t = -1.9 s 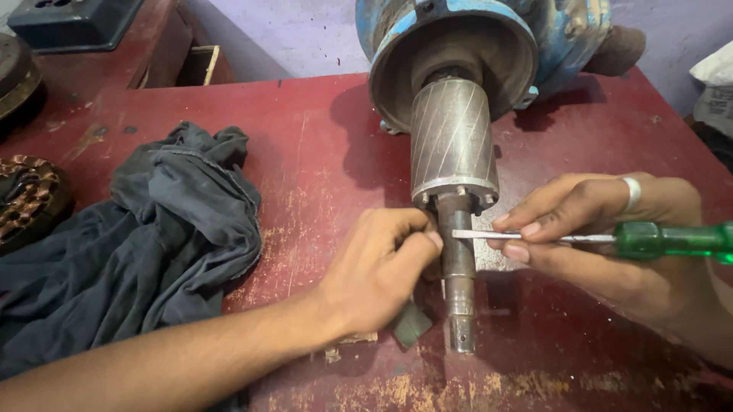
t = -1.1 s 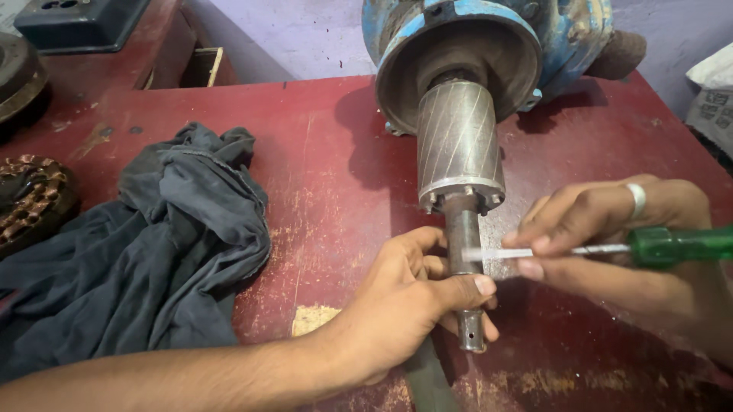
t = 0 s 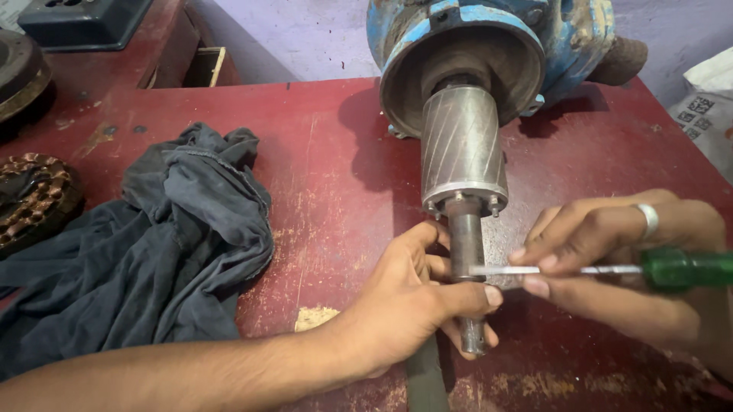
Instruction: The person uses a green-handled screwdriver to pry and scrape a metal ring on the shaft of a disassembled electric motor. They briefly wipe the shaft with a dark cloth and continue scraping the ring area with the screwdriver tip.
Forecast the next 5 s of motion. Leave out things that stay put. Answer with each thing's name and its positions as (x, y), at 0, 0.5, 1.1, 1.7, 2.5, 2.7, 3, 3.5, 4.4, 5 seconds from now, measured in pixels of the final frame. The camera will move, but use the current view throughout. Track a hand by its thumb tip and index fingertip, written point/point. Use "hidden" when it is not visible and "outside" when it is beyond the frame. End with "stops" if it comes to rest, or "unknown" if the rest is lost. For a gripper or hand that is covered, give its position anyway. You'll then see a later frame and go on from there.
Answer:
green-handled screwdriver: (662, 269) (668, 280) (651, 261) (652, 267) (654, 262) (649, 262) (643, 251) (652, 254) (644, 246) (651, 257)
left hand: (492, 292)/(468, 255) (483, 288)/(476, 250) (488, 291)/(472, 252) (485, 307)/(482, 271) (495, 314)/(484, 264) (495, 310)/(479, 262) (488, 305)/(481, 262) (490, 301)/(478, 252) (477, 285)/(501, 273) (483, 293)/(501, 265)
right hand: (545, 282)/(546, 276) (536, 282)/(542, 281) (539, 268)/(550, 275) (536, 276)/(540, 272) (539, 282)/(547, 274) (538, 280)/(551, 281) (533, 274)/(539, 265) (534, 275)/(545, 273) (539, 270)/(544, 259) (538, 278)/(545, 270)

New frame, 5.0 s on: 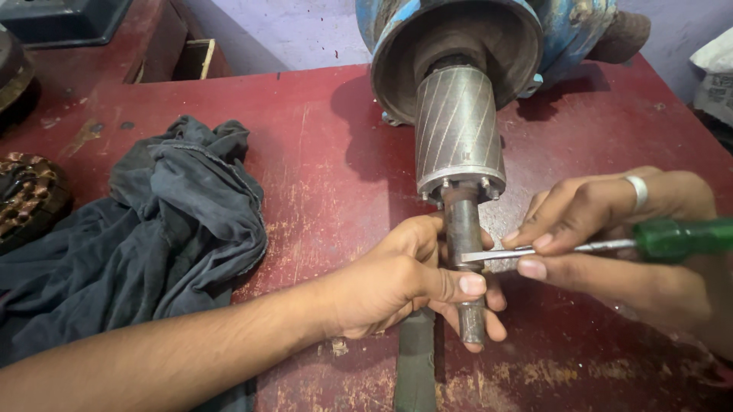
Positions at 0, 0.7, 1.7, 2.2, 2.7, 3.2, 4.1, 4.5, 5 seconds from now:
green-handled screwdriver: (655, 240) (649, 233) (659, 227) (646, 232) (667, 291) (645, 252) (727, 299) (724, 284) (718, 274)
metal motor rotor with shaft: (460, 177) (458, 178) (472, 176) (465, 179) (463, 197) (467, 192) (478, 177) (477, 177) (482, 169)
left hand: (481, 283)/(499, 253) (507, 311)/(502, 270) (484, 299)/(501, 256) (470, 293)/(504, 266) (461, 309)/(501, 296) (468, 298)/(506, 300) (481, 288)/(507, 243) (486, 284)/(502, 248) (496, 294)/(523, 275)
right hand: (537, 265)/(544, 257) (533, 261)/(541, 256) (548, 269)/(560, 261) (535, 266)/(525, 250) (520, 304)/(505, 285) (507, 282)/(494, 258) (550, 278)/(545, 256) (553, 272)/(552, 257) (558, 266)/(546, 256)

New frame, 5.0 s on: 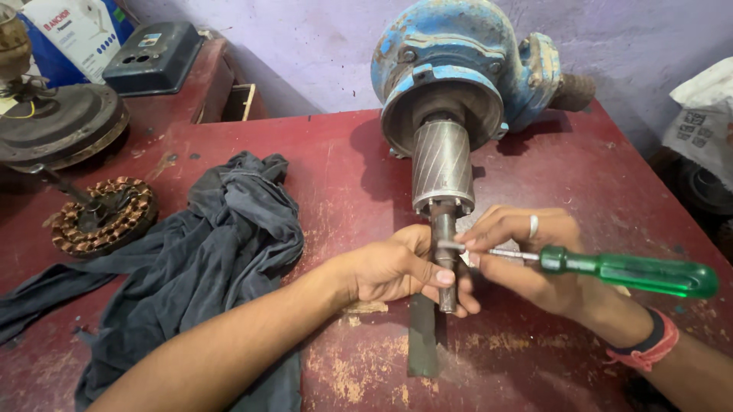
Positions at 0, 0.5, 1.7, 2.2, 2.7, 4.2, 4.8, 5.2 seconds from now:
green-handled screwdriver: (568, 261) (579, 254) (579, 261) (559, 262) (549, 299) (521, 310) (542, 274) (538, 246)
left hand: (450, 278)/(470, 267) (461, 276)/(458, 260) (447, 278)/(470, 251) (447, 278)/(465, 259) (447, 278)/(462, 251) (442, 279)/(462, 254) (457, 273)/(472, 267) (471, 263)/(469, 259)
right hand: (485, 259)/(477, 252) (492, 255)/(482, 248) (490, 257)/(490, 256) (472, 258)/(473, 257) (460, 266)/(463, 261) (455, 258)/(460, 252) (459, 247)/(463, 236) (464, 234)/(462, 227)

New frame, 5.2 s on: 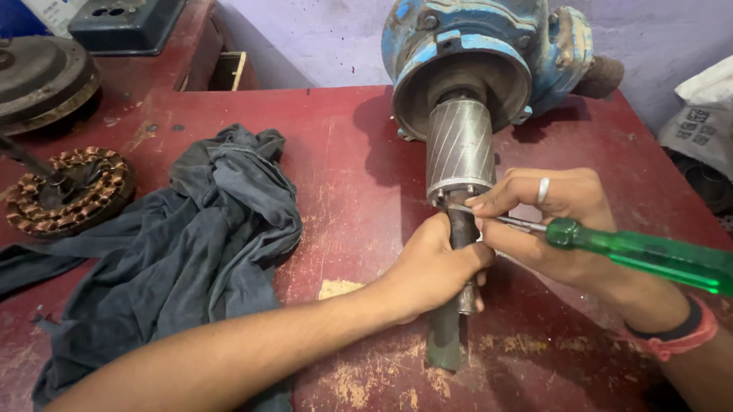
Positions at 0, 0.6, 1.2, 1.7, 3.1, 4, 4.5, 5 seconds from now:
green-handled screwdriver: (578, 237) (595, 233) (608, 229) (598, 239) (610, 218) (603, 215) (605, 218) (583, 221)
left hand: (494, 252)/(490, 248) (489, 244)/(479, 242) (485, 235)/(479, 226) (464, 227)/(472, 233) (480, 230)/(477, 230) (483, 234)/(478, 228) (476, 227)/(477, 229) (480, 229)/(481, 239)
right hand: (492, 221)/(490, 213) (497, 224)/(496, 216) (507, 223)/(506, 212) (490, 221)/(487, 212) (507, 209)/(506, 202) (500, 207)/(497, 201) (503, 209)/(502, 201) (492, 213)/(488, 200)

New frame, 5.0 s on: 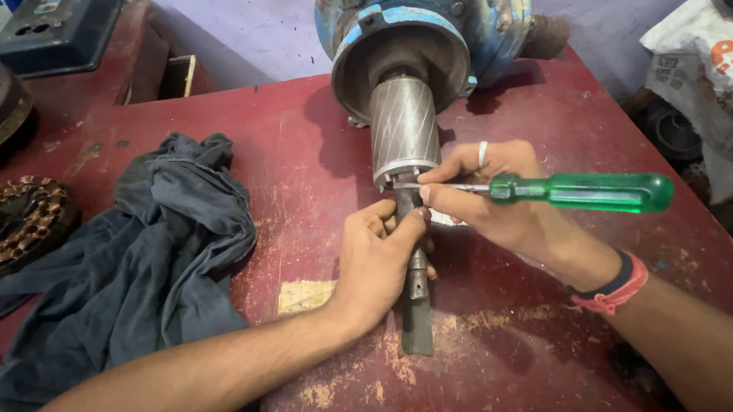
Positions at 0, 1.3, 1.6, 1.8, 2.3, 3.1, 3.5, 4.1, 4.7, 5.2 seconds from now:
green-handled screwdriver: (522, 189) (539, 189) (542, 186) (543, 182) (545, 187) (540, 196) (535, 194) (536, 199) (542, 198) (543, 203)
left hand: (424, 210)/(429, 221) (424, 208)/(427, 224) (427, 210)/(431, 224) (426, 211)/(430, 225) (424, 210)/(431, 220) (427, 204)/(427, 210) (379, 124)/(368, 130) (402, 177)/(392, 94) (392, 200)/(374, 76) (394, 199)/(371, 81)
right hand: (434, 192)/(430, 180) (441, 189)/(438, 178) (447, 184)/(445, 177) (448, 185)/(445, 177) (444, 187)/(442, 182) (449, 193)/(446, 188) (439, 195)/(437, 190) (445, 196)/(441, 189) (449, 191)/(445, 185) (448, 190)/(444, 181)

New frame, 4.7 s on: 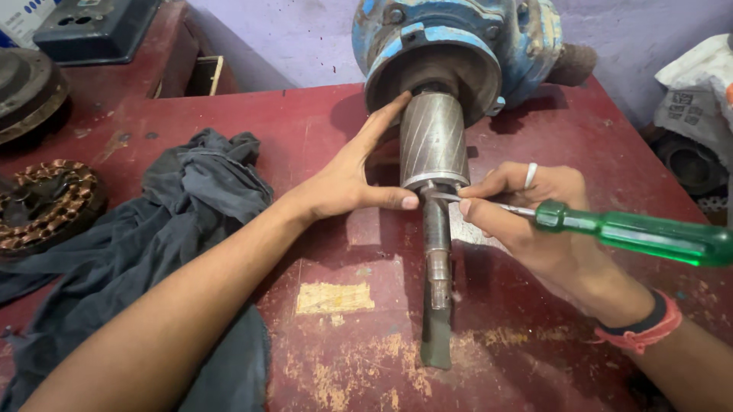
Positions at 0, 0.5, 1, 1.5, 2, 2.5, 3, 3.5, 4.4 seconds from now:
green-handled screwdriver: (567, 219) (568, 224) (547, 227) (545, 235) (551, 232) (552, 227) (568, 221) (555, 206) (551, 223)
left hand: (418, 210)/(409, 91) (419, 210)/(406, 96) (415, 210)/(407, 97) (409, 207)/(402, 98) (414, 208)/(406, 95) (414, 206)/(407, 94) (417, 206)/(408, 96) (417, 210)/(411, 87) (412, 211)/(424, 90)
right hand: (475, 205)/(471, 200) (473, 205)/(470, 195) (464, 201)/(462, 193) (459, 198)/(460, 194) (466, 200)/(469, 196) (469, 201)/(467, 193) (471, 195)/(469, 189) (466, 189)/(465, 187) (463, 202)/(461, 193)

